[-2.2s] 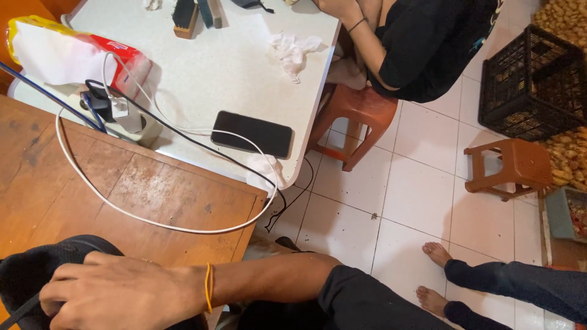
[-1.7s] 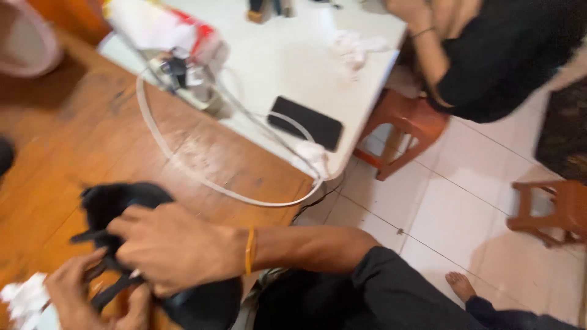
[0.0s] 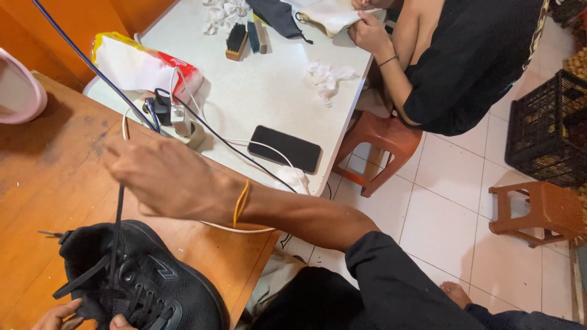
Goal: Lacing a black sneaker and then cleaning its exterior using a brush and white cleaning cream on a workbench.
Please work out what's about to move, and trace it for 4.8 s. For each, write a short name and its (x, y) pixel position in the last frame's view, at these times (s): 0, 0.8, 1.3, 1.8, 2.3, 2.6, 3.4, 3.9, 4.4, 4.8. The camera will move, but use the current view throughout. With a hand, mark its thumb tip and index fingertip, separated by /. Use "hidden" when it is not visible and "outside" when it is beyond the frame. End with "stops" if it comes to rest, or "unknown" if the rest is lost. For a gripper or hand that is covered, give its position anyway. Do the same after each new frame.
black sneaker: hidden hidden hidden (140, 286) (136, 316) (130, 315) outside outside outside outside
black shoelace: (117, 248) (143, 215) (146, 224) (143, 276) (118, 295) (120, 294) (98, 307) (108, 308) (116, 301) (120, 307)
right hand: (142, 193)/(97, 145) (202, 104)/(203, 100) (209, 126)/(213, 124) (202, 146)/(192, 138) (96, 295)/(86, 293) outside/(114, 295) (76, 310)/(56, 319) (102, 319)/(107, 316) (110, 319)/(113, 314) (113, 328)/(128, 315)

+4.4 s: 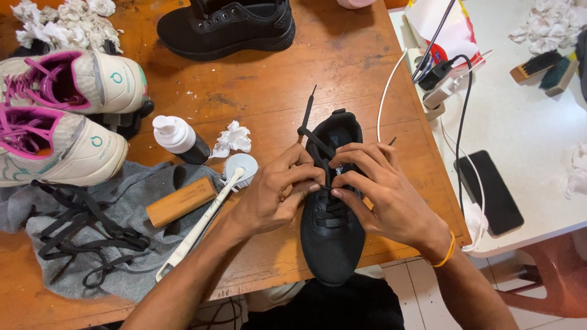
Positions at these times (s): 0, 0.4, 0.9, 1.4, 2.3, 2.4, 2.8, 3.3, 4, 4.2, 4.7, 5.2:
black sneaker: (332, 202) (337, 208) (337, 210) (336, 210) (333, 211) (333, 210) (337, 211) (344, 206) (336, 206) (335, 209) (335, 209) (331, 213)
black shoelace: (328, 179) (328, 185) (327, 188) (329, 191) (330, 191) (330, 190) (330, 187) (340, 179) (361, 156) (374, 159) (354, 177) (340, 170)
left hand: (315, 184)/(322, 184) (324, 197)/(330, 199) (315, 180)/(310, 196) (313, 194)/(327, 195) (311, 187)/(325, 180) (312, 187)/(324, 179) (313, 181)/(326, 176) (343, 179)/(342, 183) (335, 174)/(326, 187) (379, 169)/(365, 190) (424, 44)/(428, 74) (378, 39)/(361, 59)
right hand: (333, 189)/(337, 188) (335, 197)/(338, 197) (331, 190)/(327, 197) (331, 192)/(323, 195) (333, 178)/(337, 184) (336, 175)/(339, 180) (333, 174)/(329, 175) (348, 161)/(354, 163) (451, 130)/(455, 117) (457, 82)/(452, 76) (357, 172)/(347, 163) (321, 179)/(314, 181)

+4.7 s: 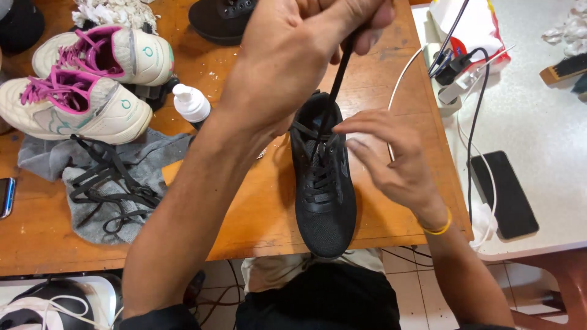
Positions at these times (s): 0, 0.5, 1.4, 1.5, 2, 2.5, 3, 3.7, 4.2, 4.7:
black sneaker: (323, 179) (319, 178) (329, 175) (331, 171) (337, 173) (339, 177) (339, 177) (327, 174) (319, 170) (312, 168)
black shoelace: (326, 124) (326, 134) (346, 145) (354, 138) (379, 142) (435, 144) (390, 118) (310, 162) (321, 162) (324, 161)
left hand: outside/(388, 22) outside/(332, 10) (321, 151)/(321, 155) (323, 152)/(322, 155) (325, 141)/(321, 151) (437, 137)/(446, 95) (390, 132)/(396, 134) (310, 124)/(313, 139) (320, 144)/(320, 147) (323, 151)/(318, 155)
right hand: (345, 139)/(336, 130) (312, 146)/(306, 147) (413, 96)/(401, 96) (438, 80)/(426, 79) (550, 75)/(528, 78) outside/(556, 90) (400, 92)/(391, 105) (319, 156)/(337, 138) (334, 150)/(334, 146) (336, 153)/(336, 149)

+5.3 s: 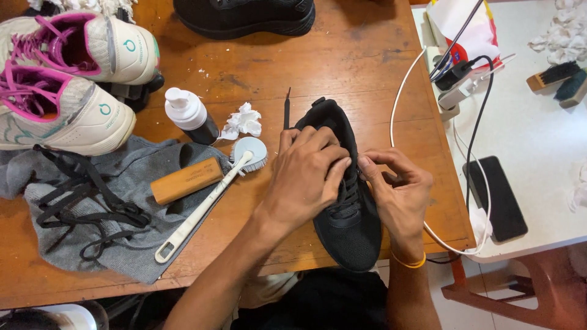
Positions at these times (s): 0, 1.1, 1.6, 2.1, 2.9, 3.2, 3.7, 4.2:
black sneaker: (341, 188) (347, 191) (347, 191) (354, 195) (373, 212) (380, 218) stops
black shoelace: (349, 183) (345, 176) (366, 157) (338, 152) (346, 153) (365, 166) (371, 174) (346, 157)
left hand: (348, 162)/(349, 161) (290, 145)/(315, 107) (319, 83)/(336, 77) (248, 66)/(253, 62) (279, 89)/(269, 46) (368, 180)/(359, 164) (375, 129)/(389, 142) outside/(127, 15)
right hand: (360, 158)/(361, 161) (532, 137)/(538, 127) (373, 160)/(359, 117) (351, 168)/(348, 171) (350, 168)/(352, 166) (352, 142)/(358, 139) (376, 94)/(364, 133) (369, 185)/(370, 185)

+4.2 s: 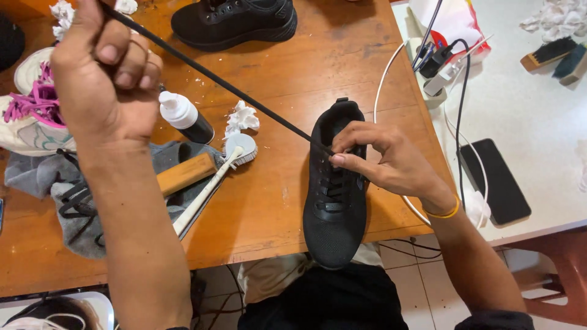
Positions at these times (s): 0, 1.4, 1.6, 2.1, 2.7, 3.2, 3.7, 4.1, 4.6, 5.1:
black shoelace: (303, 136) (383, 164) (361, 168) (336, 164) (328, 161) (326, 166) (321, 162) (300, 167) (301, 166) (324, 176)
left hand: outside/(103, 30) (325, 135)/(311, 126) (314, 141)/(312, 136) (320, 148)/(313, 134) (307, 146)/(309, 130) (300, 138)/(304, 144) (277, 158)/(273, 169) (121, 177)/(120, 181) (36, 151)/(67, 175) (227, 149)/(217, 134)
right hand: (333, 162)/(336, 163) (530, 82)/(509, 88) (363, 137)/(350, 128) (335, 147)/(338, 150) (326, 151)/(322, 153) (329, 153)/(320, 153) (325, 158)/(335, 112) (333, 159)/(352, 105) (340, 154)/(336, 124) (365, 172)/(363, 161)

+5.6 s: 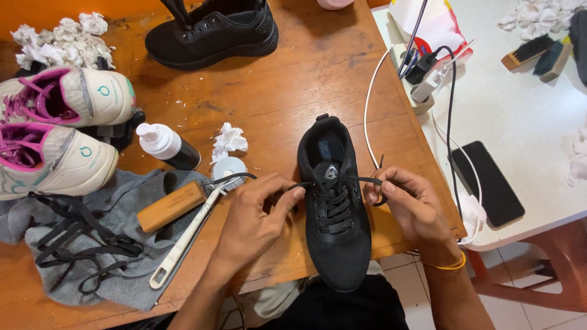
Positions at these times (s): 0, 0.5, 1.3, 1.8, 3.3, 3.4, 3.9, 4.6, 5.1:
black sneaker: (334, 204) (334, 204) (334, 204) (334, 204) (331, 197) (330, 196) (321, 192) (333, 199) (329, 201)
left hand: (303, 190)/(303, 198) (301, 173)/(303, 189) (332, 157)/(338, 177) (326, 143)/(335, 149) (333, 163)/(330, 152) (328, 153)/(334, 148) (327, 155)/(333, 143) (333, 160)/(335, 150) (314, 167)/(326, 160)
right hand: (385, 182)/(376, 190) (381, 176)/(369, 185) (351, 169)/(343, 171) (370, 160)/(361, 151) (352, 158)/(347, 155) (351, 152)/(345, 153) (341, 160)/(342, 159) (334, 165)/(334, 159) (341, 162)/(333, 159)

